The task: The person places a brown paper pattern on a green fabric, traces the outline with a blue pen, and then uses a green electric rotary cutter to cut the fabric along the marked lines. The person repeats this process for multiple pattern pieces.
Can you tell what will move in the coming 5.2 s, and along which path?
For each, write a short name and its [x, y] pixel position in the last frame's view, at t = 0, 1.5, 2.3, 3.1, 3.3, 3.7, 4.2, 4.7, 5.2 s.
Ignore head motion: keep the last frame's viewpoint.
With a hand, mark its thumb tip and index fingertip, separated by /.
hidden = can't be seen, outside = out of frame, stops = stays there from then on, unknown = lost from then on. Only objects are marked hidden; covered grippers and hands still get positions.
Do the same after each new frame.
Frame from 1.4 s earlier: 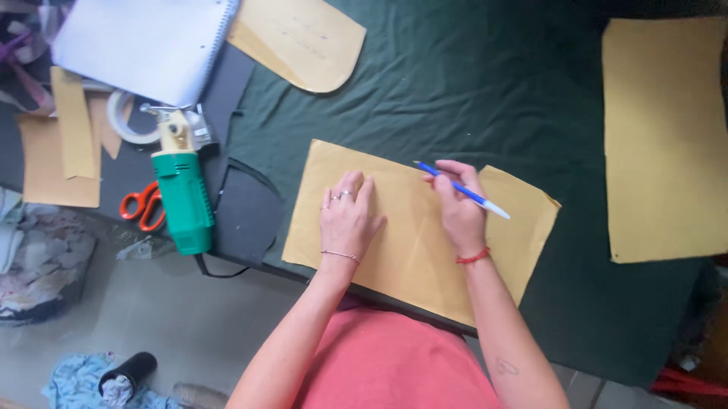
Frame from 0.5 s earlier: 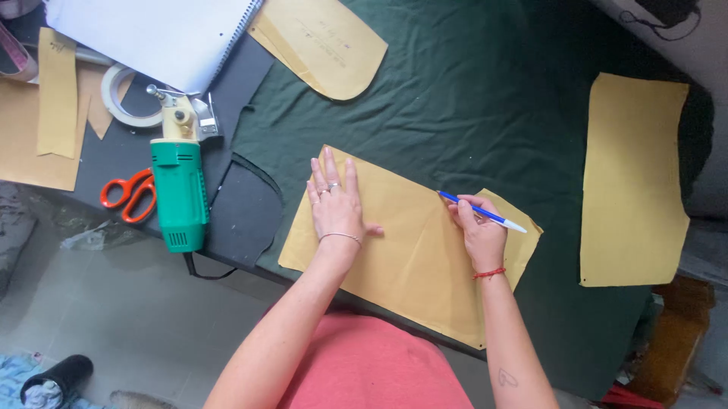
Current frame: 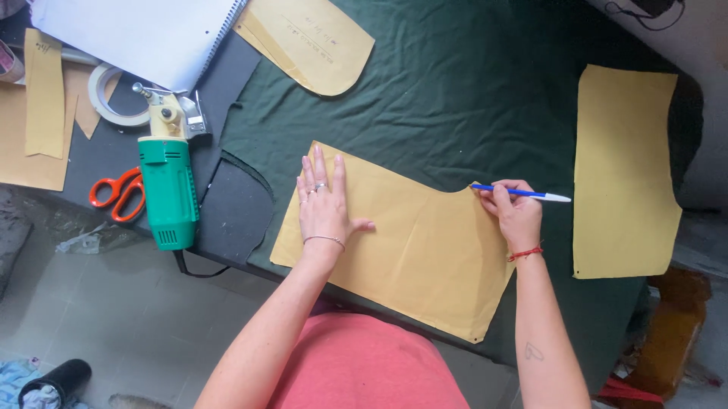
blue pen with white cap: [521, 193] [356, 212] [487, 317] [580, 277] stops
large brown paper pattern: [398, 241] [398, 241] [398, 241] [441, 253] [441, 224] [641, 162] [652, 281] stops
green electric rotary cutter: [168, 174] [168, 174] [168, 174] [168, 174] [168, 174] [168, 174] [168, 174] [191, 162] [419, 315]
left hand: [373, 230]/[340, 158] [282, 255]/[286, 253] [285, 254]/[289, 256] [331, 237]/[327, 234] [349, 226]/[350, 219] [340, 232]/[330, 200] [195, 247]/[195, 236] [93, 307]/[100, 296] [265, 282]/[275, 279]
right hand: [494, 186]/[492, 183] [314, 226]/[315, 221] [461, 335]/[463, 335] [551, 297]/[561, 288] [516, 281]/[522, 267] [665, 281]/[691, 271] [487, 266]/[507, 259] [152, 194]/[199, 146] [410, 359]/[403, 303]

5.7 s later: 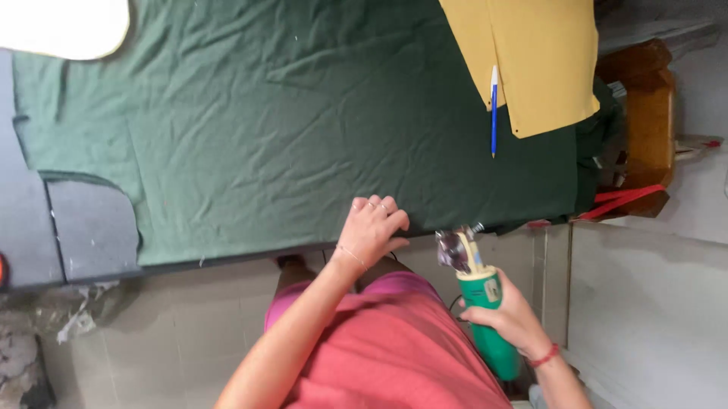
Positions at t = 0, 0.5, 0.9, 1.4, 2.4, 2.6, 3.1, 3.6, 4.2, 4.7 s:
green electric rotary cutter: [482, 301] [463, 299] [460, 293] [456, 285] [449, 206] [449, 174] [451, 90] [497, 50] [444, 35] [388, 24]
left hand: [406, 243]/[400, 227] [414, 224]/[399, 223] [412, 227]/[403, 223] [409, 225]/[411, 230] [409, 225]/[404, 229] [410, 223]/[405, 230] [446, 246]/[463, 213] [415, 218]/[400, 228] [398, 205]/[393, 220] [392, 200]/[392, 212]
right hand: [463, 313]/[471, 278] [445, 310]/[452, 284] [439, 299]/[447, 276] [434, 290]/[445, 276] [411, 214]/[428, 207] [409, 180]/[426, 177] [427, 95]/[434, 100] [505, 72]/[488, 54] [452, 59]/[431, 42] [401, 48]/[377, 33]

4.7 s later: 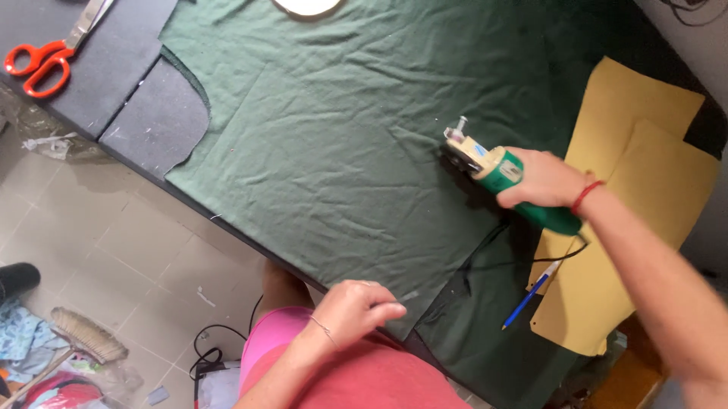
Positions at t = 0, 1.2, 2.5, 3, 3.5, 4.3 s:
green electric rotary cutter: [508, 176] [470, 167] [305, 73] [327, 153] [151, 285] [130, 226]
left hand: [403, 310]/[393, 316] [376, 301]/[380, 312] [312, 274]/[321, 279] [224, 263]/[226, 268] [108, 178]/[127, 183] [129, 164]/[143, 164]
right hand: [505, 203]/[495, 174] [469, 196]/[458, 164] [300, 102]/[310, 86] [303, 197]/[328, 154] [121, 286]/[151, 281] [117, 197]/[136, 216]

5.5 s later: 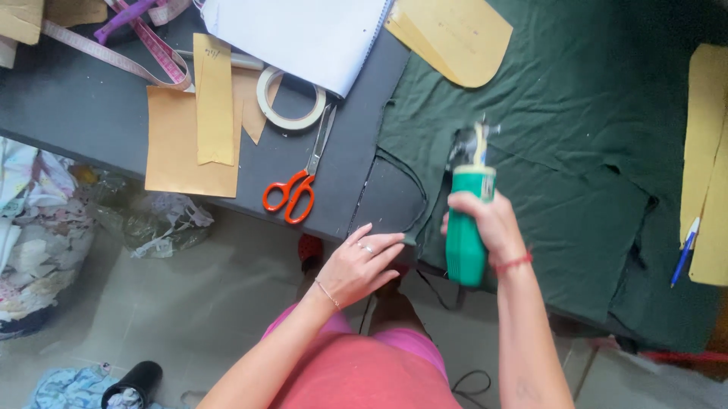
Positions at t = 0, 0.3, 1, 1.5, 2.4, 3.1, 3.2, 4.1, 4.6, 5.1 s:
green electric rotary cutter: [471, 204] [572, 337] [667, 369] [674, 353] [658, 340] [656, 340] [653, 338] [627, 324] [605, 316] [580, 304]
left hand: [398, 268]/[403, 247] [387, 266]/[406, 256] [515, 362]/[532, 360] [514, 381]/[528, 380] [516, 375]/[529, 370] [579, 339]/[587, 332] [579, 341]/[586, 333] [525, 323]/[538, 312] [522, 324]/[534, 313] [497, 316]/[512, 305]
right hand: [433, 211]/[448, 208] [555, 350]/[554, 338] [666, 396]/[652, 359] [670, 380]/[659, 344] [662, 367]/[639, 328] [653, 371]/[638, 330] [649, 368]/[636, 328] [624, 355]/[612, 315] [601, 347]/[589, 305] [577, 337]/[568, 297]

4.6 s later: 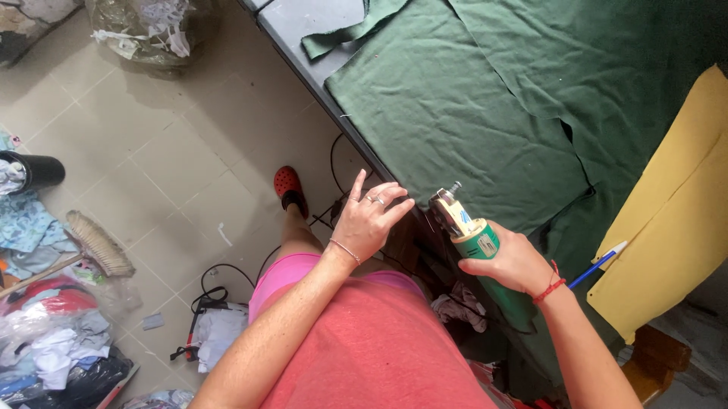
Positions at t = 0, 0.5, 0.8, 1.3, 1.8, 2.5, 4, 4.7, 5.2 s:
green electric rotary cutter: [478, 244] [458, 211] [448, 193] [414, 144] [381, 102] [444, 132] [570, 287] [541, 295] [540, 295]
cut green fabric piece: [461, 131] [461, 131] [461, 131] [461, 131] [461, 131] [461, 131] [456, 146] [477, 108] [504, 157]
left hand: [393, 208]/[410, 202] [372, 185]/[390, 173] [349, 156]/[369, 136] [343, 154]/[365, 141] [347, 146]/[360, 139] [283, 118]/[286, 113] [398, 66]/[365, 54] outside [481, 126]/[492, 89]
right hand: [456, 267]/[470, 235] [435, 236]/[453, 208] [423, 218]/[442, 192] [390, 169]/[411, 145] [357, 127]/[381, 106] [416, 153]/[432, 135] [544, 282]/[569, 298] [507, 285]/[555, 312] [513, 283]/[552, 312]

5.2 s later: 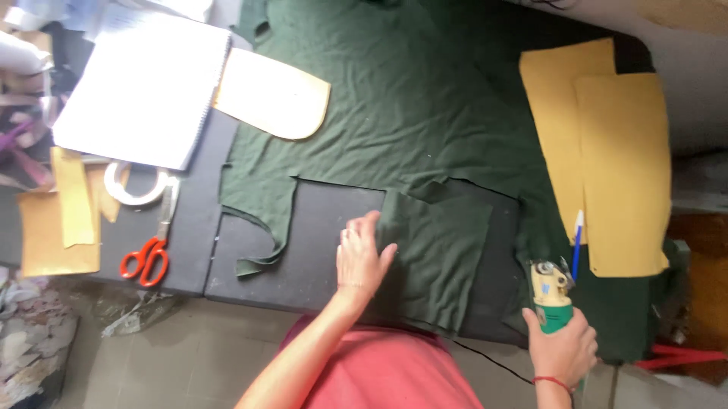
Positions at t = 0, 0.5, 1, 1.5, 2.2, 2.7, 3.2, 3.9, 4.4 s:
large brown paper pattern: [623, 175] [623, 175] [623, 175] [623, 175] [623, 175] [623, 175] [614, 160] [511, 64] [377, 228]
green electric rotary cutter: [553, 307] [533, 303] [513, 299] [515, 305] [476, 308] [448, 294] stops
small rounded paper pocket pattern: [273, 94] [273, 94] [273, 94] [273, 94] [282, 86] [248, 45] [137, 97] [93, 106] [93, 106]
cut green fabric piece: [430, 259] [419, 255] [426, 252] [92, 173] [81, 170] stops
large green fabric sheet: [409, 102] [409, 102] [409, 102] [409, 102] [409, 102] [409, 102] [409, 102] [363, 95] [384, 44]
left hand: [398, 250]/[384, 223] [357, 239]/[348, 237] [396, 252]/[390, 250] [52, 195]/[16, 193] [254, 94]/[242, 96] [215, 75]/[198, 59] [168, 172]/[144, 149] [229, 204]/[217, 207] [224, 222]/[204, 193]

